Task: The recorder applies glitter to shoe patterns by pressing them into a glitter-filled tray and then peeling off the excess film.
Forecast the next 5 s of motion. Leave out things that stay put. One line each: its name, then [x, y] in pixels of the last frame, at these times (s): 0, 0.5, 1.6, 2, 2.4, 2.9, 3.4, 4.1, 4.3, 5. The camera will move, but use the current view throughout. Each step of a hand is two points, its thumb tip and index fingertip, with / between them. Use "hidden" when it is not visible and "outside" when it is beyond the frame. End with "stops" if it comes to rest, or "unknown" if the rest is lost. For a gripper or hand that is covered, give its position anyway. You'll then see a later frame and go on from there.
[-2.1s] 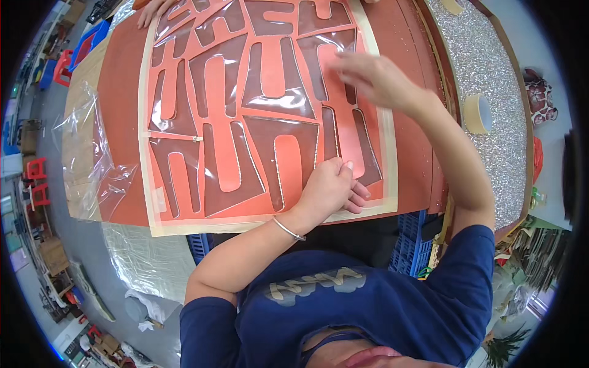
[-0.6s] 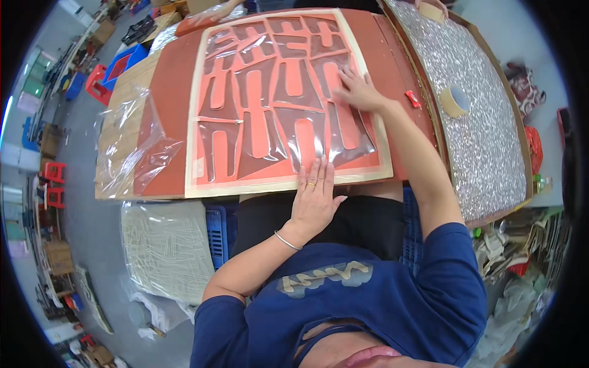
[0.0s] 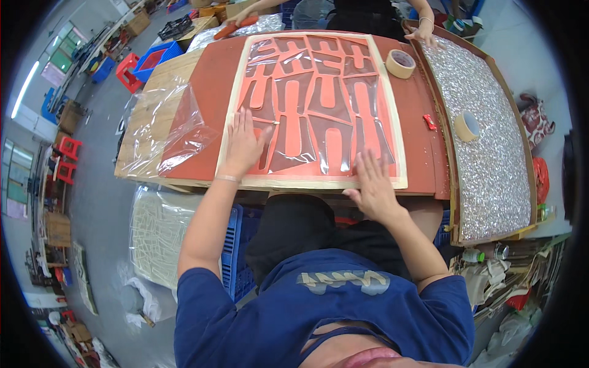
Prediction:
roll of beige masking tape: [467, 127] [467, 127] [474, 125] [422, 101] [418, 110] stops
left hand: [267, 131]/[244, 111] [251, 120]/[246, 111] [213, 165]/[212, 168] [209, 153]/[215, 155] [198, 152]/[202, 164] [224, 132]/[223, 140] [257, 118]/[252, 124] [245, 105]/[238, 110] [231, 113]/[225, 117] [214, 146]/[210, 148]
right hand: [346, 191]/[362, 157] [357, 220]/[366, 191] [466, 135]/[468, 129] [416, 117]/[413, 112] [509, 182]/[515, 195] [524, 189]/[524, 192] [517, 163]/[515, 166] [491, 144]/[488, 140] [508, 177]/[512, 177] [470, 152]/[470, 144]

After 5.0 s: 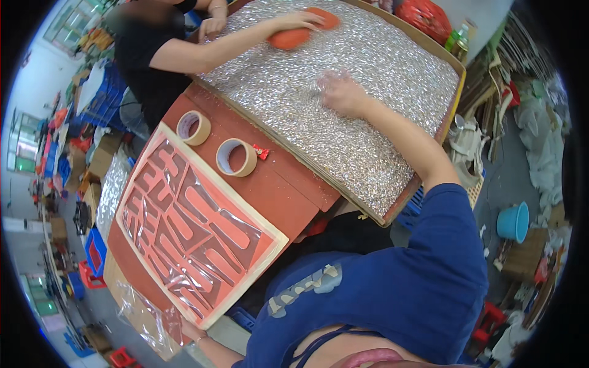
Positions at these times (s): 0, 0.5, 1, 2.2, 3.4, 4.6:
clear film sheet with orange shoe pattern stencil: [188, 228] [188, 228] [188, 228] [188, 228] [188, 228] [146, 262]
left hand: [181, 304]/[181, 303] [179, 318]/[181, 315] [181, 316]/[179, 317] [180, 315]/[184, 316] [187, 314]/[188, 303] [159, 344]/[147, 331]
right hand: [327, 103]/[322, 93] [295, 83]/[293, 75] [359, 53]/[365, 47] [341, 150]/[327, 134] [334, 63]/[343, 52] [278, 256]/[249, 239]

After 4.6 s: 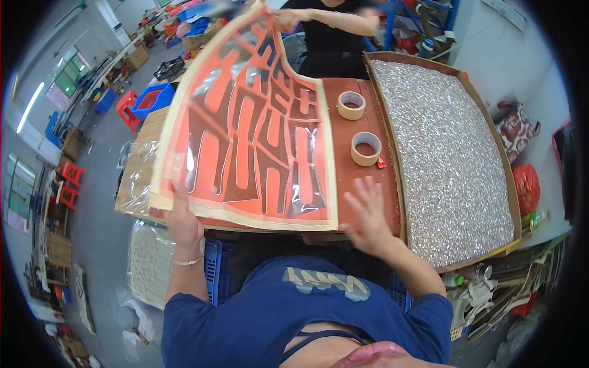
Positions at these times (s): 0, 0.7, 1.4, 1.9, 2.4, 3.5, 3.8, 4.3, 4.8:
clear film sheet with orange shoe pattern stencil: [253, 129] [455, 126] [437, 153] stops
roll of beige masking tape: [366, 149] [366, 149] [364, 145] [426, 171] [461, 192] [486, 178] [491, 168] [482, 151] [473, 140]
left hand: [176, 181]/[175, 165] [438, 238]/[451, 206] [383, 169]/[383, 150] [416, 162]/[418, 153] [421, 208]/[422, 179] unknown
right hand: [344, 224]/[350, 191] [503, 202]/[492, 206] [477, 204]/[484, 203] [410, 187]/[439, 157] [455, 191]/[470, 177] [481, 177]/[497, 175] [481, 163]/[497, 161] [471, 145]/[488, 144] [464, 140]/[477, 134]

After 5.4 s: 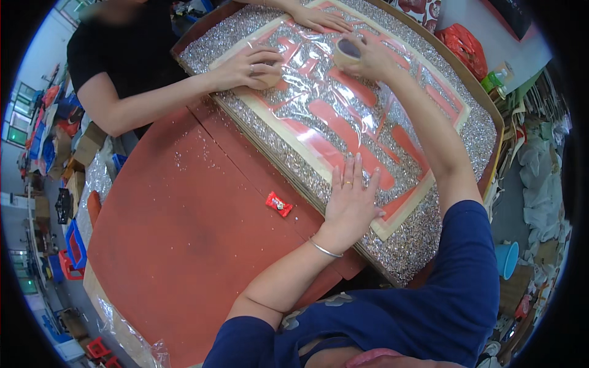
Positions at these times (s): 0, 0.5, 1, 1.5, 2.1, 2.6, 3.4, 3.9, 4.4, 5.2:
roll of beige masking tape: [351, 54] [376, 82] [345, 82] [374, 87] [329, 89] [318, 109] [432, 123] [422, 137] [391, 160] [392, 173]
right hand: [342, 66]/[347, 35] [370, 94]/[378, 62] [341, 96]/[349, 56] [392, 78]/[397, 83] [311, 105]/[306, 78] [311, 123]/[290, 101] [425, 129]/[432, 102] [410, 158]/[416, 125] [387, 166]/[386, 136] [388, 180]/[386, 164]

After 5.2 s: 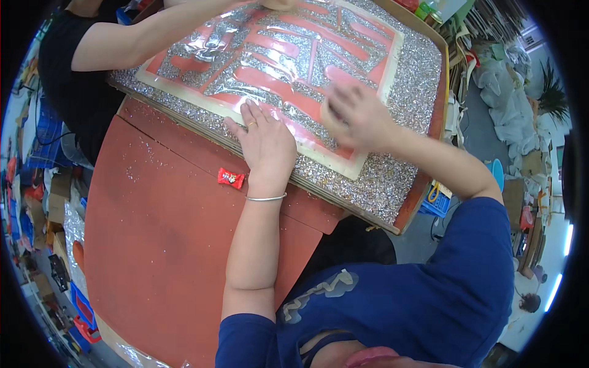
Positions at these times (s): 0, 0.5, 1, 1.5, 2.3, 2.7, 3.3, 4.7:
roll of beige masking tape: [340, 114] [350, 78] [317, 86] [343, 58] [316, 88] [362, 36] [322, 13] [243, 63]
left hand: [276, 128]/[258, 111] [300, 125]/[257, 104] [301, 134]/[272, 111] unknown
right hand: [335, 121]/[328, 104] [347, 91]/[338, 71] [313, 100]/[304, 63] [339, 74]/[332, 40] [322, 85]/[315, 72] [357, 39]/[367, 17] [312, 18]/outside [234, 79]/[225, 47]

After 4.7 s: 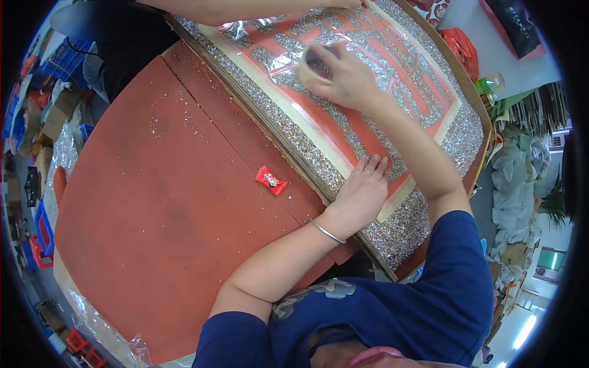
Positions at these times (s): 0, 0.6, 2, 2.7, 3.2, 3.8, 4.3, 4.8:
roll of beige masking tape: [319, 68] [391, 66] [395, 35] [395, 115] [364, 123] [385, 142] [294, 206] [287, 203]
left hand: [381, 193]/[384, 168] [375, 190]/[381, 167] [372, 189]/[381, 173] [382, 212]/[386, 191] [360, 144]/[347, 150] [350, 150]/[348, 147] [271, 205]/[270, 178] [260, 185]/[265, 168]
right hand: [309, 80]/[314, 46] [384, 69]/[391, 53] [384, 34]/[399, 22] [386, 134]/[396, 97] [357, 144]/[359, 106] [378, 162]/[388, 124] [306, 226]/[294, 191] [412, 102]/[431, 93]

